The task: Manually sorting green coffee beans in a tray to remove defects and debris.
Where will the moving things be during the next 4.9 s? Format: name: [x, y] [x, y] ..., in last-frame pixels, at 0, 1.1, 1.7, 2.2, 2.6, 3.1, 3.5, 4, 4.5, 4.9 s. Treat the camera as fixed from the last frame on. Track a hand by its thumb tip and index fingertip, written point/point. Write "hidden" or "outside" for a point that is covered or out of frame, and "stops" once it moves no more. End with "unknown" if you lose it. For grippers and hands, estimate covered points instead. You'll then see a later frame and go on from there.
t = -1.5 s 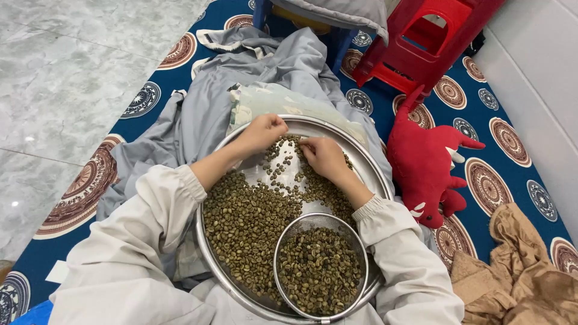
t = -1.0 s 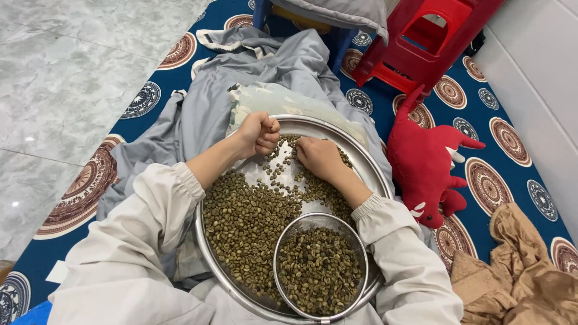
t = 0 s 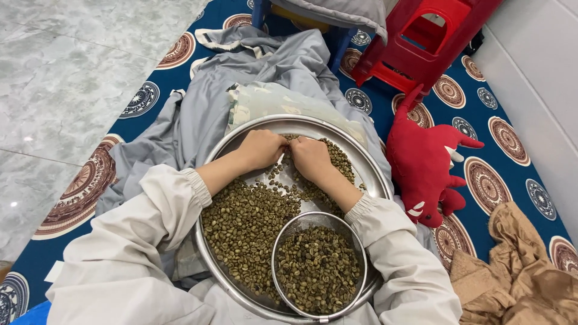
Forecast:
left hand: [281, 149]/[282, 147] [274, 120]/[274, 123] [281, 148]/[284, 147] [274, 125]/[272, 129] [280, 150]/[284, 151] [284, 152]/[284, 149] [271, 132]/[273, 135] [269, 154]/[272, 153] [262, 164]/[261, 164] [260, 166]/[262, 167]
right hand: [295, 146]/[296, 146] [298, 146]/[296, 144] [313, 129]/[309, 128] [322, 125]/[325, 121] [304, 157]/[298, 153] [298, 156]/[298, 155] [309, 140]/[305, 144] [289, 155]/[283, 151] [281, 154]/[280, 149] [297, 147]/[292, 147]

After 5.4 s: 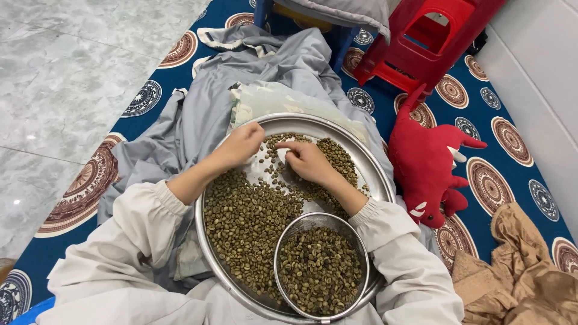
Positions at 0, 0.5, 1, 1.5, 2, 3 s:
left hand: [261, 134]/[261, 141] [250, 138]/[252, 138] [254, 142]/[255, 144] [260, 145]/[263, 154] [273, 157]/[274, 155] [280, 160]/[283, 158]
right hand: [291, 157]/[275, 149] [283, 151]/[277, 144] [295, 160]/[287, 156] [291, 154]/[289, 153] [297, 155]/[294, 154] [313, 189]/[311, 193]

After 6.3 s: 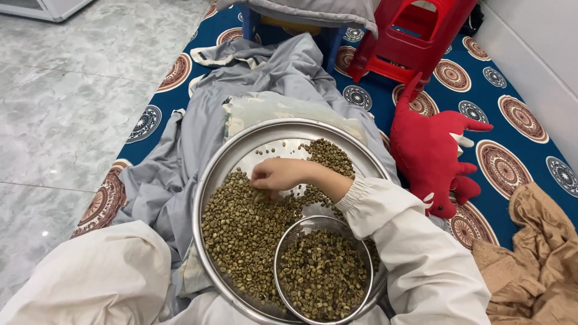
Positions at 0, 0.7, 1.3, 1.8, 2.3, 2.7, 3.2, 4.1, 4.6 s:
small heap of green coffee beans: [329, 161] [329, 161] [329, 161] [318, 165] [292, 172] [294, 176] stops
right hand: [259, 181]/[259, 183] [262, 178]/[259, 177] [264, 185]/[259, 181] [312, 181]/[323, 148] [286, 163]/[287, 138] [312, 148]/[310, 145] [304, 169]/[302, 164] [309, 162]/[308, 161] [313, 165]/[314, 164]

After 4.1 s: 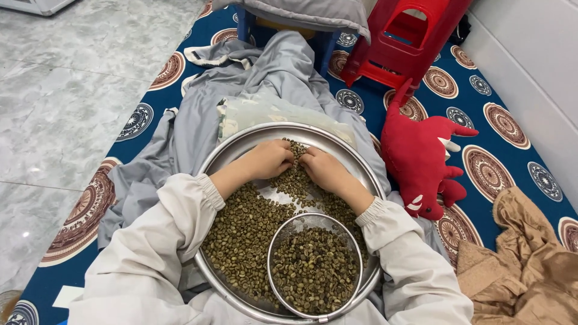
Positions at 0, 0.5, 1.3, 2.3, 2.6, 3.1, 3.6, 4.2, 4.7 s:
left hand: [288, 165]/[288, 165] [290, 165]/[290, 162] [283, 147]/[288, 152] [287, 160]/[288, 161] [290, 163]/[292, 162] [290, 164]/[293, 162] [293, 153]/[292, 154] [292, 146]/[289, 150] [289, 153]/[287, 154]
right hand: [304, 164]/[303, 163] [308, 167]/[308, 166] [304, 170]/[302, 167] [306, 168]/[301, 165] [304, 167]/[301, 163] [303, 166]/[300, 162] [306, 161]/[303, 157] [311, 152]/[308, 152] [296, 166]/[293, 161]

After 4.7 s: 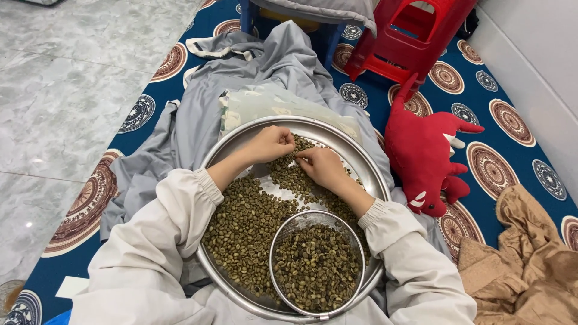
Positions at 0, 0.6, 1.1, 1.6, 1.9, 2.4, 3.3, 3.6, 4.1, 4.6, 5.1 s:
left hand: [293, 148]/[290, 150] [292, 146]/[295, 148] [299, 144]/[295, 147] [304, 144]/[297, 153] [310, 148]/[300, 157] [299, 138]/[302, 139] [296, 138]/[297, 136] [298, 142]/[296, 141] [299, 143]/[294, 140] [299, 125]/[294, 130] [293, 129]/[295, 132]
right hand: [300, 161]/[297, 156] [322, 141]/[315, 140] [302, 145]/[302, 143] [304, 144]/[309, 144] [309, 146]/[312, 148] [312, 140]/[312, 139] [312, 143]/[308, 139] [311, 143]/[308, 141] [309, 142]/[311, 141] [319, 138]/[312, 137] [309, 147]/[311, 145]

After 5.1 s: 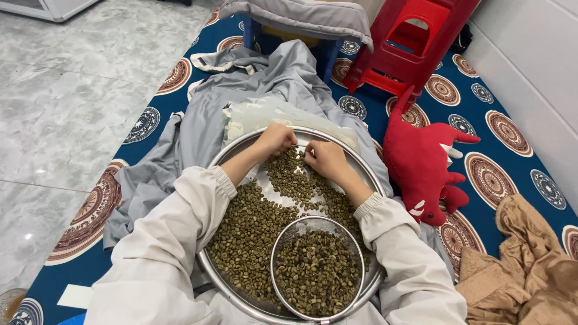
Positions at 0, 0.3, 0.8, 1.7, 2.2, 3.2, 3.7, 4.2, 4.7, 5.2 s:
left hand: [292, 137]/[294, 140] [294, 153]/[296, 153] [297, 155]/[295, 152] [286, 125]/[288, 130] [288, 126]/[287, 132] [298, 161]/[296, 159] [299, 140]/[298, 144] [278, 124]/[274, 129] [276, 123]/[274, 129] [282, 127]/[276, 129]
right hand: [308, 154]/[309, 153] [308, 157]/[306, 154] [306, 155]/[307, 152] [304, 152]/[297, 147] [304, 150]/[304, 147] [306, 161]/[307, 158] [322, 142]/[318, 139] [317, 144]/[310, 139] [305, 148]/[303, 147] [302, 157]/[300, 153]

